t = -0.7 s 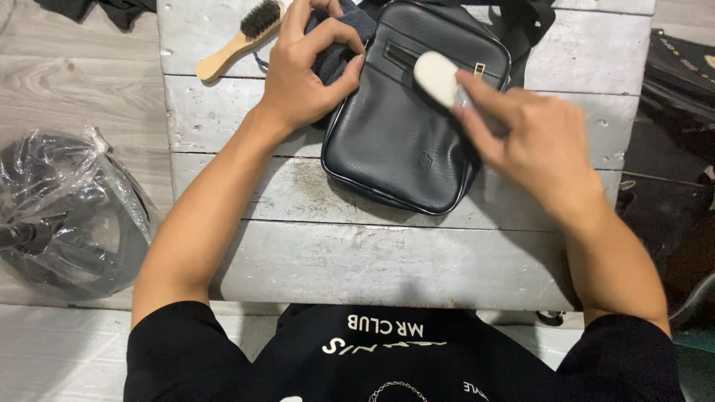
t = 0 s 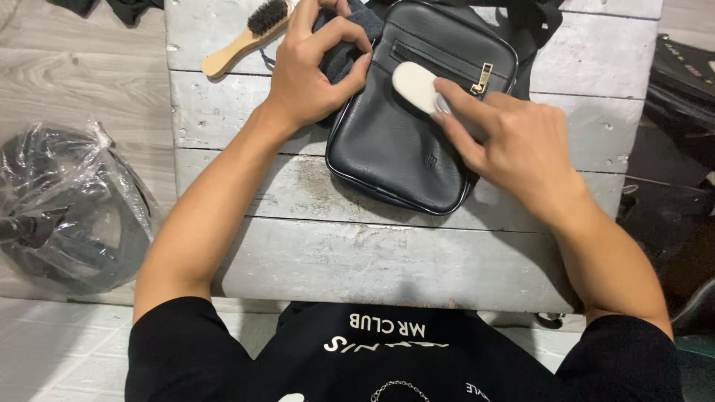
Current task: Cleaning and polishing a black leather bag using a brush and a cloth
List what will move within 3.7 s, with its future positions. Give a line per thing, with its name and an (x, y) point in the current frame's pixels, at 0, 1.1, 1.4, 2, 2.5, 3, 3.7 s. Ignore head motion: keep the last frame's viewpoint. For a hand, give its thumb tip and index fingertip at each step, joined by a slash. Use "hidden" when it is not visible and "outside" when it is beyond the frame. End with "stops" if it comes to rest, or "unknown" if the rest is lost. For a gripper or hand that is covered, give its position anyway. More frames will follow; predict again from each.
white brush with grey handle: (428, 95) (452, 81) (436, 143) (455, 143) (408, 162) (448, 96) (464, 112)
right hand: (437, 128)/(433, 91) (457, 118)/(454, 81) (457, 156)/(448, 120) (470, 167)/(462, 129) (432, 179)/(418, 141) (461, 122)/(458, 88) (483, 126)/(485, 91)

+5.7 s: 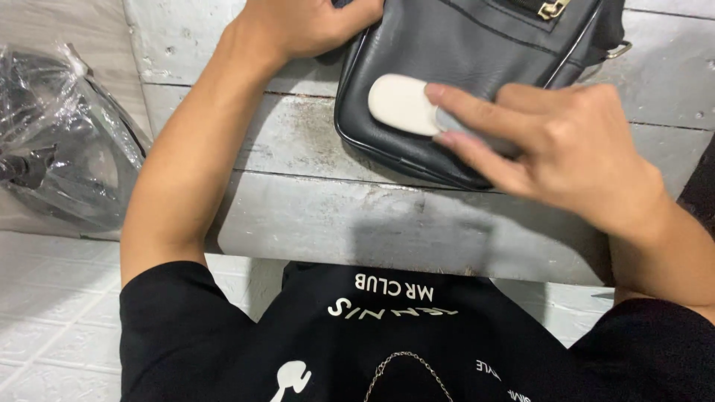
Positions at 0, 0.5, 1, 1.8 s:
white brush with grey handle: (427, 113) (484, 24) outside (465, 66)
right hand: (454, 127)/(440, 82) (501, 46)/(508, 1) outside (495, 85)/(487, 30)

